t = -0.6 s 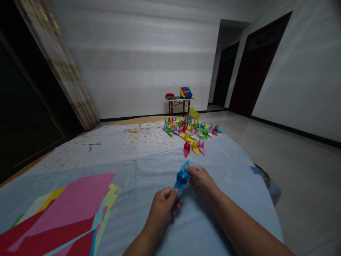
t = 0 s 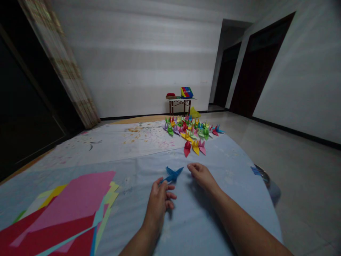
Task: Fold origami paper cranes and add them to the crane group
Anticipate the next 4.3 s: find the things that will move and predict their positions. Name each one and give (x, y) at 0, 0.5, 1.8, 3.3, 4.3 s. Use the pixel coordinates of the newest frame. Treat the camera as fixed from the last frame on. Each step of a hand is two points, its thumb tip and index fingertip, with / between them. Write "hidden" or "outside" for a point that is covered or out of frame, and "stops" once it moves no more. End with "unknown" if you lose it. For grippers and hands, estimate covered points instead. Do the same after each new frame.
blue origami crane: (173, 175) (181, 179) (177, 180) (178, 186) (181, 182)
left hand: (167, 180)/(164, 178) (175, 186)/(175, 186) (165, 180)/(165, 180) (174, 184)/(175, 183) (183, 189)/(182, 193)
right hand: (187, 164)/(188, 170) (184, 169)/(182, 167) (183, 178)/(180, 178) (181, 172)/(180, 176) (182, 172)/(186, 180)

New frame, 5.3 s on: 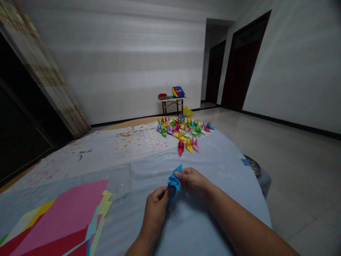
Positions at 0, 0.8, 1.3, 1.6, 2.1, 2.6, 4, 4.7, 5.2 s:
blue origami crane: (174, 183) (174, 182) (174, 181) (174, 179) (174, 180) (167, 175) (203, 145) stops
left hand: (174, 187)/(175, 190) (175, 188)/(177, 191) (175, 188)/(176, 189) (174, 187)/(174, 193) (173, 187)/(172, 192) (168, 184)/(170, 184) unknown
right hand: (175, 173)/(180, 182) (176, 172)/(181, 180) (177, 170)/(183, 178) (177, 168)/(183, 176) (176, 168)/(180, 176) (173, 180)/(171, 175) (208, 137)/(206, 132) (183, 182)/(180, 179) (182, 185)/(178, 184)

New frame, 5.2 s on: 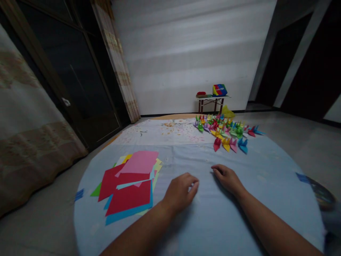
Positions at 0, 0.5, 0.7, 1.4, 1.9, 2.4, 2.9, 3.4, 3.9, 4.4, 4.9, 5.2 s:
pale yellow paper sheet: (157, 166) (157, 166) (157, 166) (157, 166) (154, 160) (153, 156) (190, 169) (200, 174) (199, 176) (202, 175) (201, 173) (204, 170)
stack of colored paper: (129, 183) (129, 183) (129, 183) (127, 177) (125, 171) (123, 170) (123, 177) stops
left hand: (198, 184)/(202, 185) (148, 200)/(144, 187) (149, 197)/(146, 184) (151, 182)/(145, 176) (159, 168)/(158, 169) (158, 156)/(156, 160) (201, 183)/(202, 185) (192, 174)/(190, 167) (189, 171)/(186, 164) (200, 181)/(199, 172) (203, 190)/(199, 170) (196, 175)/(198, 173)
right hand: (213, 170)/(210, 169) (213, 169)/(208, 168) (213, 170)/(208, 169) (212, 170)/(208, 169) (212, 169)/(208, 168) (213, 169)/(208, 169) (213, 165)/(209, 167) (215, 169)/(212, 157) (215, 170)/(212, 156) (215, 168)/(210, 163) (218, 171)/(213, 170) (220, 170)/(219, 171)

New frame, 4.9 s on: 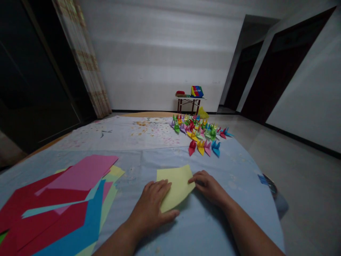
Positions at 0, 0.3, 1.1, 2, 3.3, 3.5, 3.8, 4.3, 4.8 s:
left hand: (175, 215)/(172, 185) (166, 194)/(170, 190) (166, 194)/(168, 185) (166, 191)/(166, 182) (166, 193)/(165, 182) (166, 193)/(166, 183) (167, 194)/(166, 183) (167, 193)/(165, 183) (158, 193)/(158, 183)
right hand: (193, 184)/(188, 183) (195, 183)/(194, 184) (194, 184)/(192, 174) (193, 182)/(192, 171) (193, 181)/(192, 170) (177, 200)/(173, 183) (174, 217)/(171, 190) (191, 178)/(190, 173) unknown

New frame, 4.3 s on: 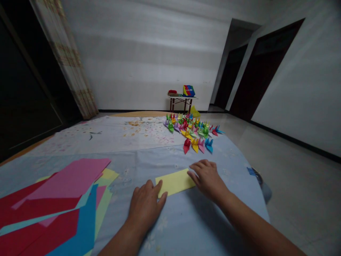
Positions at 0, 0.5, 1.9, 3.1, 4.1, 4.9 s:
left hand: (164, 193)/(162, 182) (155, 194)/(155, 183) (168, 197)/(173, 194) (168, 192)/(170, 191) (166, 195)/(166, 189) (164, 189)/(157, 180)

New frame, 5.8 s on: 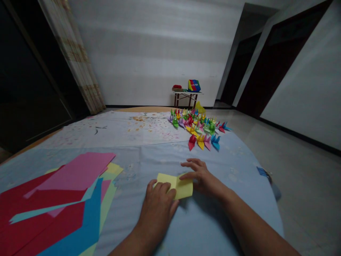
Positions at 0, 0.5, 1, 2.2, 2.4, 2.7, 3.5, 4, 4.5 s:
left hand: (177, 201)/(178, 196) (176, 200)/(178, 195) (177, 200)/(178, 184) (181, 200)/(181, 189) (183, 204)/(183, 188) (184, 216)/(182, 192) (184, 222)/(177, 199) (179, 200)/(177, 193) (178, 197)/(177, 189)
right hand: (187, 186)/(180, 181) (191, 192)/(185, 190) (184, 181)/(183, 180) (182, 181)/(182, 177) (180, 184)/(181, 169) (186, 180)/(189, 167) (184, 183)/(187, 174) (183, 183)/(185, 178) (183, 177)/(180, 171)

